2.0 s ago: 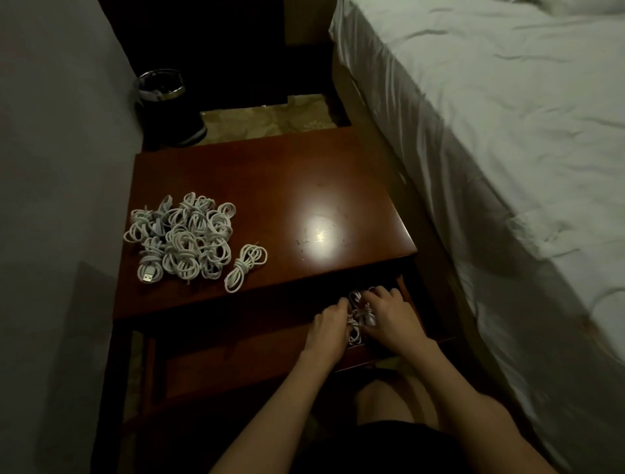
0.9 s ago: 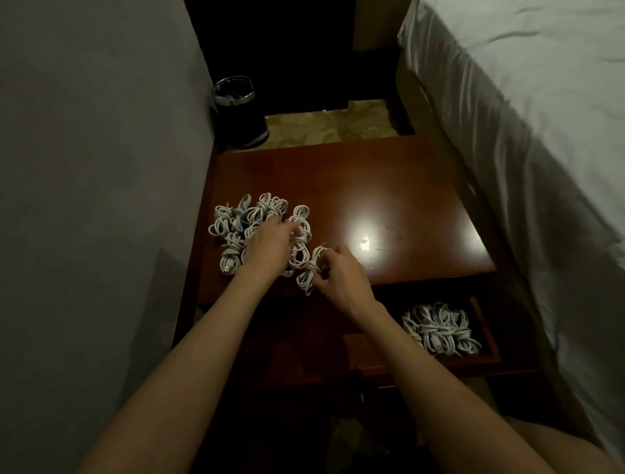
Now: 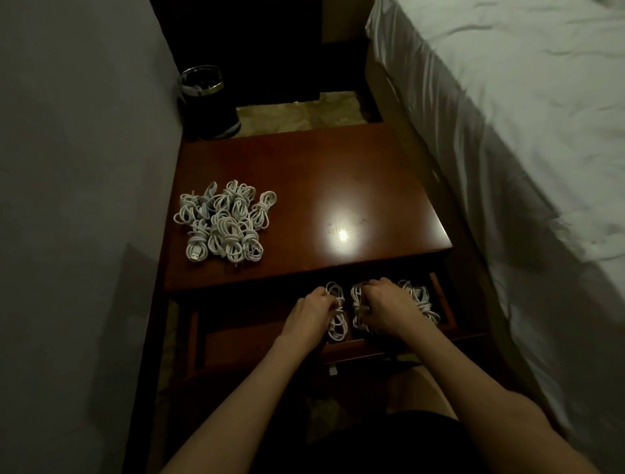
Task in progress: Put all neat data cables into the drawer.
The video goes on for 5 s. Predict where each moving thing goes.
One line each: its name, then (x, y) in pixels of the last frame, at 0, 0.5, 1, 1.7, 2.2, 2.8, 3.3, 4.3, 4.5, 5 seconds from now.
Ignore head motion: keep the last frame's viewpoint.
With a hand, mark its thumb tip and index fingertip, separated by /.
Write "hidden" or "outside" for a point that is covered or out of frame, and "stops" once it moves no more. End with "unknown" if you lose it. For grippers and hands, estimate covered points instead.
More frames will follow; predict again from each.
coiled white cable: (336, 311) (347, 314) (338, 318) (315, 327) stops
coiled white cable: (252, 245) (252, 245) (248, 245) (300, 286) (347, 313) (338, 321) stops
coiled white cable: (228, 237) (228, 237) (232, 241) (287, 287) (328, 318) stops
coiled white cable: hidden hidden hidden (216, 231) (216, 231) (216, 231) (224, 236) (299, 316) (307, 317) (305, 316)
coiled white cable: (197, 242) (197, 242) (197, 242) (197, 242) (197, 242) (197, 242) (208, 243) (277, 319) (292, 321) (290, 326)
left hand: (337, 306)/(336, 301) (339, 305)/(339, 297) (226, 240)/(228, 229) (286, 286)/(286, 279) (324, 316)/(323, 309) (222, 251)/(226, 244) (203, 242)/(202, 230) (276, 315)/(275, 308) (290, 318)/(288, 312) (283, 327)/(283, 313)
right hand: (361, 306)/(365, 296) (355, 302)/(359, 292) (250, 235)/(254, 235) (301, 284)/(309, 278) (342, 315)/(344, 304) (252, 248)/(254, 245) (226, 240)/(231, 227) (301, 311)/(308, 305) (308, 312)/(312, 305) (288, 271)/(294, 272)

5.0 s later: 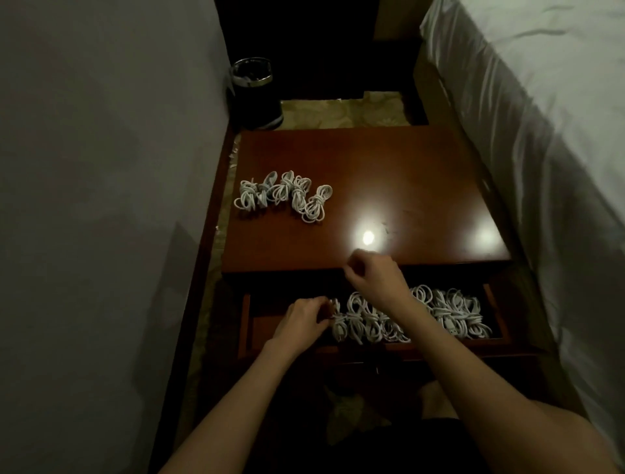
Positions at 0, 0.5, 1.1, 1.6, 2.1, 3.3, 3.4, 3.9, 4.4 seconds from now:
coiled white cable: (316, 203) (315, 206) (310, 221) (315, 264) (320, 318) (325, 316) stops
coiled white cable: (300, 194) (300, 194) (303, 197) (301, 242) (295, 310) (308, 321) stops
coiled white cable: (283, 187) (283, 187) (283, 187) (283, 187) (283, 187) (283, 187) (283, 187) (306, 212) (302, 278)
coiled grey-white cable: (266, 189) (266, 189) (266, 189) (266, 189) (266, 189) (270, 188) (271, 187) (291, 217) (283, 279)
left hand: (330, 321)/(330, 307) (295, 219)/(300, 209) (298, 195)/(299, 184) (297, 241)/(296, 234) (290, 309)/(289, 303) (265, 187)/(269, 179) (264, 187)/(266, 178) (291, 215)/(290, 210) (282, 276)/(283, 270)
right hand: (344, 266)/(349, 267) (316, 206)/(319, 202) (314, 217)/(319, 215) (314, 256)/(322, 255) (323, 308)/(319, 299) (304, 188)/(307, 179) (299, 189)/(304, 180) (308, 207)/(315, 204) (303, 276)/(311, 274)

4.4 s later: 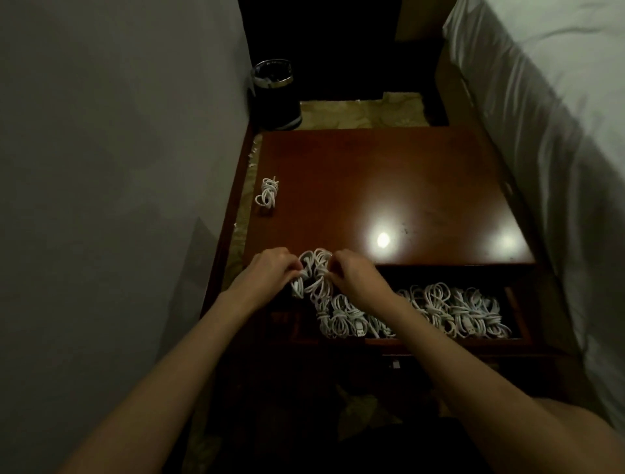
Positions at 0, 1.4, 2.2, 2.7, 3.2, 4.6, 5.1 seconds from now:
coiled white cable: (320, 274) (313, 316) stops
coiled grey-white cable: (302, 274) (299, 312) stops
coiled white cable: (268, 193) (268, 193) (286, 197) (305, 247) (281, 311) (286, 318) (286, 318)
left hand: (302, 270)/(302, 265) (295, 262)/(296, 261) (280, 197)/(279, 191) (303, 244)/(303, 237) (281, 298)/(278, 296) (370, 323)/(378, 286) (391, 322)/(381, 285)
right hand: (322, 271)/(330, 269) (316, 284)/(316, 284) (300, 208)/(299, 193) (309, 245)/(313, 241) (287, 309)/(291, 306) (428, 306)/(434, 289) (431, 307)/(429, 299)

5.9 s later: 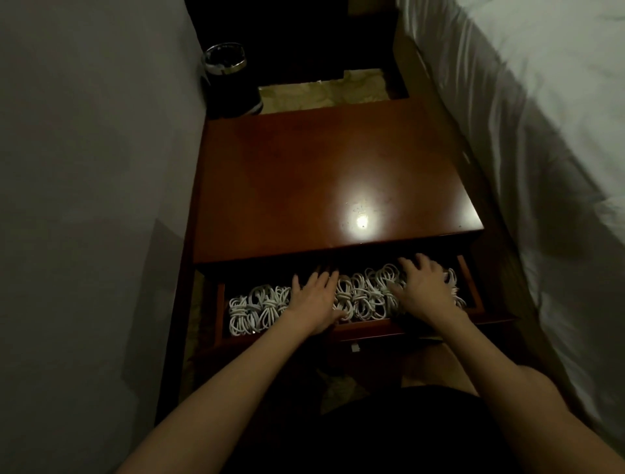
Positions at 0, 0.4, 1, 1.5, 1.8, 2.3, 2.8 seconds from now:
wooden drawer: (349, 307) (349, 307) (349, 307) (349, 307) (349, 309) (344, 292) (339, 261)
left hand: (346, 309)/(336, 266) (346, 309)/(332, 265) (322, 309)/(299, 272) (301, 312)/(286, 275) (315, 339)/(302, 324) (307, 324)/(296, 316) (299, 270)/(300, 263)
right hand: (388, 281)/(402, 257) (365, 292)/(375, 268) (372, 288)/(395, 258) (344, 295)/(361, 265) (360, 329)/(362, 315) (364, 313)/(379, 309) (354, 259)/(362, 264)

